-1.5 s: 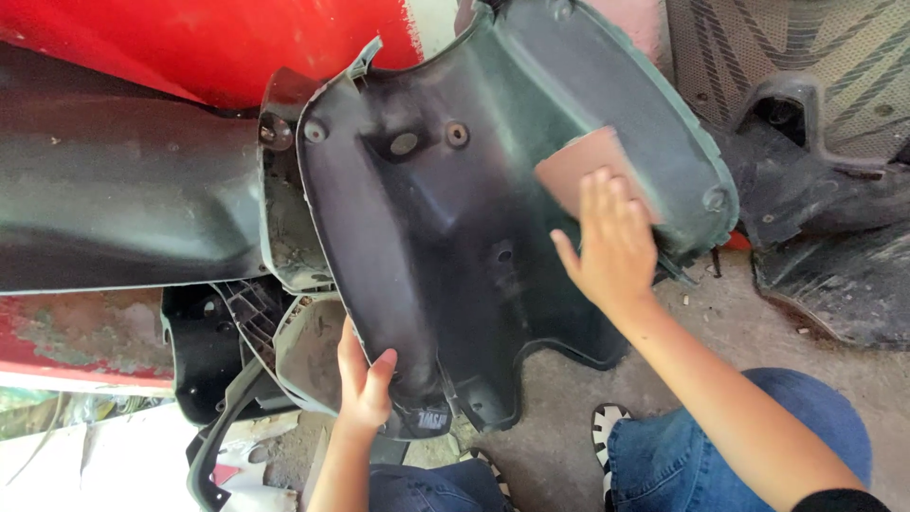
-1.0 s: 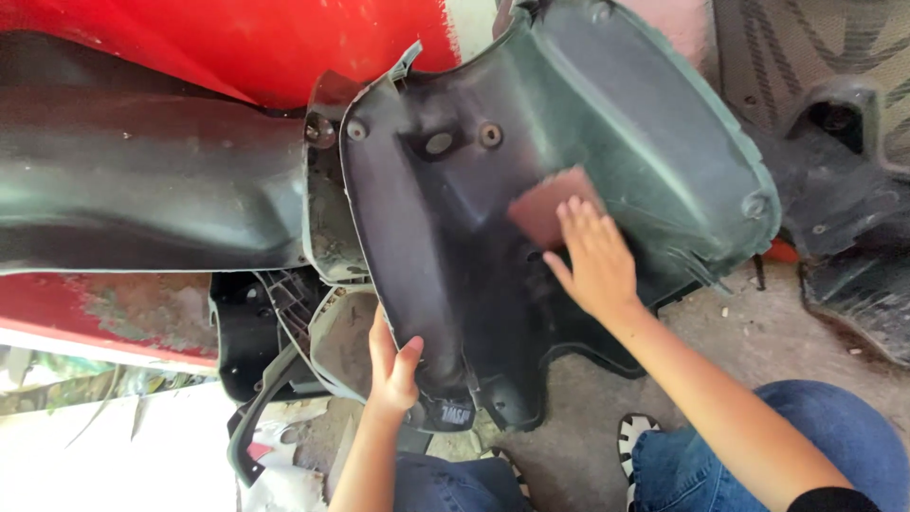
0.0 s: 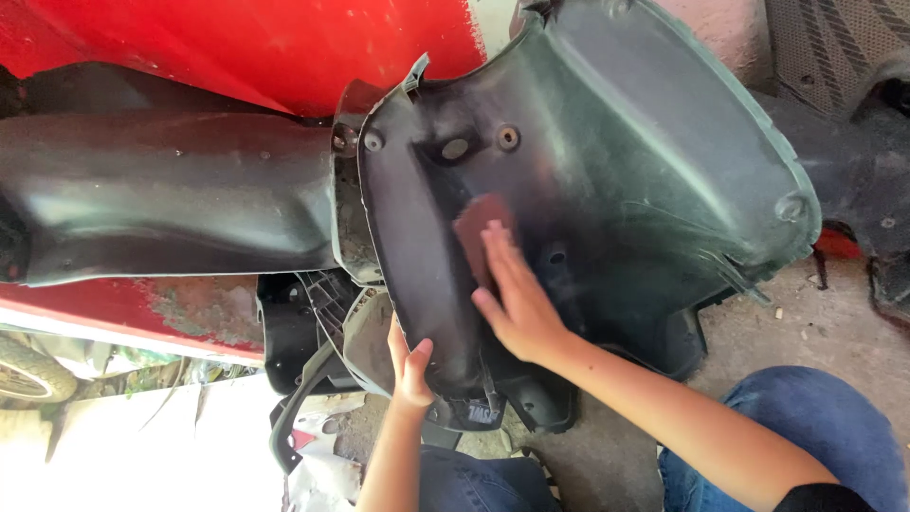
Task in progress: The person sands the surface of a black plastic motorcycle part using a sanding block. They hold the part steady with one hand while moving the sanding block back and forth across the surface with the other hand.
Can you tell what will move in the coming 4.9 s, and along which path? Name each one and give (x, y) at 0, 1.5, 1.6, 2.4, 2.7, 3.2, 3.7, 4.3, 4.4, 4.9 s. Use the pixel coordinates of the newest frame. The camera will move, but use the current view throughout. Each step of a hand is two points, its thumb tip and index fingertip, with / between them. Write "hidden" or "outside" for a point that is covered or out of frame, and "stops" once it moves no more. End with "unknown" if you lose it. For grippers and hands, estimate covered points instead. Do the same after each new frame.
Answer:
black plastic scooter leg shield panel: (557, 218) (560, 247) (558, 246) (560, 244) (564, 254) (555, 246) (550, 248) (551, 241) stops
reddish-brown sandpaper sheet: (485, 238) (478, 216) (451, 236) (543, 161) (518, 122) (520, 120) (438, 162) (481, 138) (475, 144) (439, 166)
left hand: (425, 348)/(409, 295) (397, 298)/(404, 267) (399, 298)/(406, 266) (384, 306)/(399, 273) (396, 312)/(402, 275) (393, 314)/(399, 273) (385, 315)/(399, 279) (391, 313)/(397, 273) (391, 314)/(390, 271) (391, 307)/(371, 256)
right hand: (476, 291)/(495, 227) (469, 261)/(471, 207) (468, 265)/(460, 217) (507, 221)/(542, 153) (476, 172)/(513, 109) (518, 192)/(502, 121) (436, 200)/(442, 140) (449, 175)/(457, 125) (447, 171)/(454, 126) (411, 218)/(410, 159)

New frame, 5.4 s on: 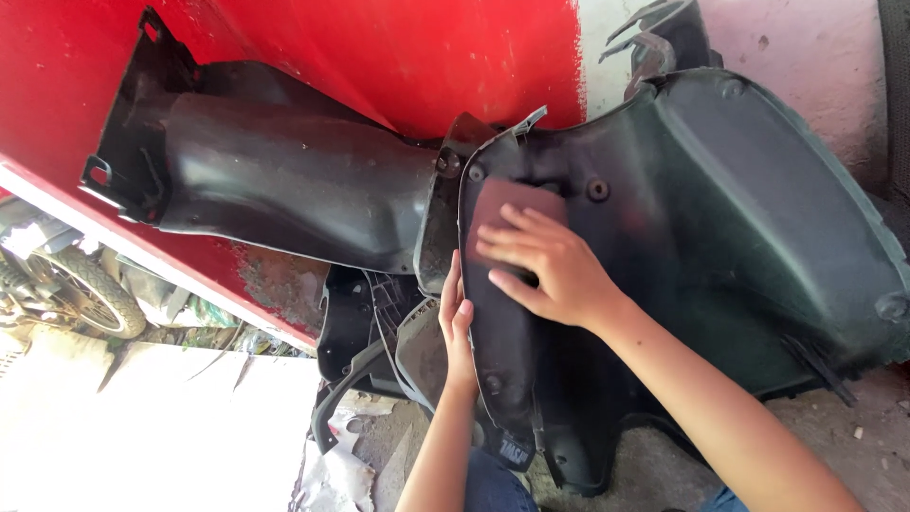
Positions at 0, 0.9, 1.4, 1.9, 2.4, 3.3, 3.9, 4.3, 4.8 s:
reddish-brown sandpaper sheet: (519, 223) (498, 241) (510, 340) (516, 346) (509, 336) (547, 268) (563, 270) (559, 253) (615, 218)
right hand: (496, 273)/(487, 239) (494, 284)/(479, 244) (519, 378)/(493, 347) (528, 384)/(496, 362) (519, 384)/(486, 353) (540, 305)/(543, 250) (570, 287)/(558, 239) (558, 272)/(560, 249) (599, 259)/(615, 221)

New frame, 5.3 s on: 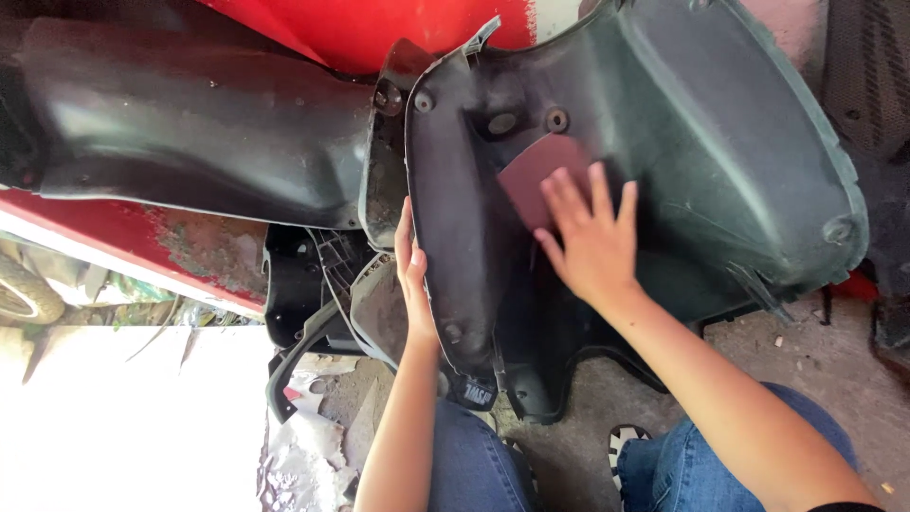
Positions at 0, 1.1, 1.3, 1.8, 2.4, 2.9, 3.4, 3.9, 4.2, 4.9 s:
black plastic scooter leg shield panel: (586, 210) (578, 212) (577, 211) (577, 209) (586, 208) (590, 212) (585, 212) (591, 227) (590, 226) (596, 231)
reddish-brown sandpaper sheet: (545, 182) (662, 110) (615, 165) (641, 165) (710, 162) (574, 231) (563, 237) (552, 248) (525, 251) (512, 299)
left hand: (417, 251)/(408, 199) (422, 249)/(412, 207) (421, 247)/(423, 216) (423, 246)/(426, 267) (423, 242)/(425, 269) (414, 246)/(420, 246) (403, 246)/(410, 237) (392, 247)/(435, 224) (378, 251)/(428, 223) (376, 262)/(417, 224)
right hand: (543, 231)/(551, 180) (614, 183)/(660, 127) (595, 226)/(632, 166) (612, 227)/(655, 171) (656, 242)/(690, 180) (544, 292)/(567, 234) (532, 291)/(548, 242) (524, 299)/(534, 261) (516, 313)/(522, 272) (518, 364)/(520, 298)

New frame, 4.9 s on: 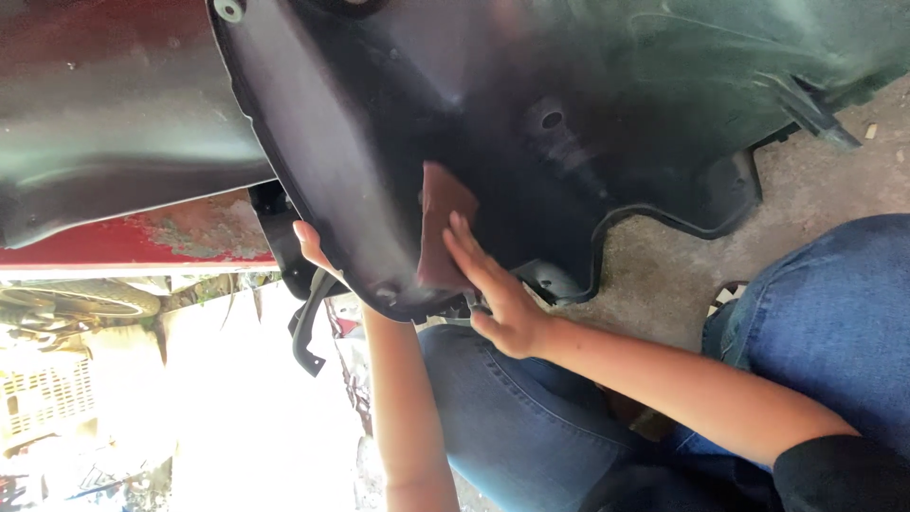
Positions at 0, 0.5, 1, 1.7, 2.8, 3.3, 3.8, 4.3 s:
reddish-brown sandpaper sheet: (446, 228) (436, 209) (417, 161) (498, 155) (493, 159) (699, 45) (763, 14) (676, 11)
left hand: (300, 233)/(335, 173) (301, 226)/(347, 170) (306, 222)/(350, 162) (306, 222)/(352, 168) (305, 228)/(348, 166) (315, 217)/(357, 176) stops
right hand: (469, 297)/(457, 222) (468, 271)/(453, 198) (442, 248)/(431, 161) (480, 229)/(501, 151) (473, 240)/(487, 162) (602, 96)/(686, 40) (617, 89)/(707, 30) (600, 98)/(673, 30)

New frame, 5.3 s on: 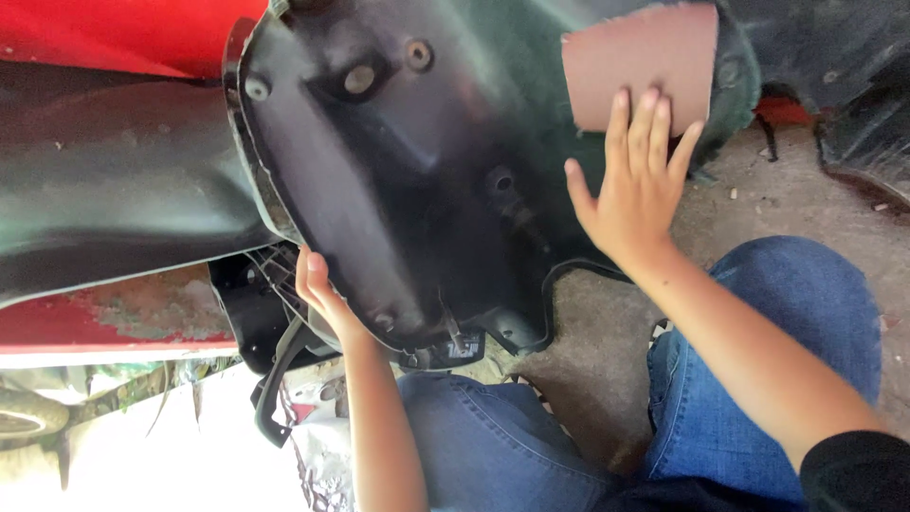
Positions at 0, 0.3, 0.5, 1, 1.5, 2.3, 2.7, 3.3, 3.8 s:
black plastic scooter leg shield panel: (498, 151) (501, 148) (497, 149) (493, 149) (488, 151) (481, 158) (461, 148) (379, 110) (394, 125)
reddish-brown sandpaper sheet: (640, 68) (698, 74) (568, 67) (534, 136) (584, 69) (667, 60) (672, 5) outside outside
left hand: (310, 261)/(307, 246) (309, 259)/(309, 245) (302, 259)/(320, 239) (306, 260)/(309, 247) (320, 336)/(334, 262) (442, 335)/(425, 311) (407, 341)/(389, 324) (240, 212)/(220, 240) (307, 247)/(303, 250)
right hand: (574, 162)/(623, 100) (575, 156)/(675, 103) (550, 164)/(582, 94) (541, 185)/(538, 143) (600, 113)/(675, 36) (666, 123)/(680, 91) (677, 86)/(704, 35) outside outside

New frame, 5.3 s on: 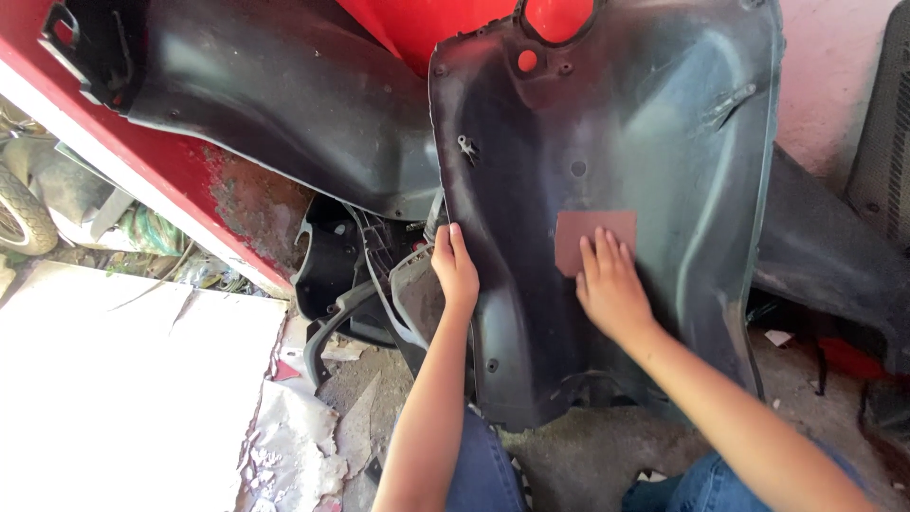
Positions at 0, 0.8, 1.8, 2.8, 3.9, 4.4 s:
black plastic scooter leg shield panel: (590, 199) (603, 203) (604, 210) (621, 213) (628, 204) (624, 197)
reddish-brown sandpaper sheet: (594, 242) (605, 206) (569, 252) (602, 233) (553, 185) (572, 209)
left hand: (453, 226)/(459, 242) (458, 228)/(464, 232) (460, 228)/(466, 232) (479, 244)/(475, 247) (495, 264)/(480, 263) (488, 263)/(485, 253)
right hand: (583, 277)/(585, 239) (561, 264)/(597, 210) (531, 301)/(574, 245) (575, 277)/(605, 229) (542, 232)/(550, 184) (556, 257)/(565, 210)

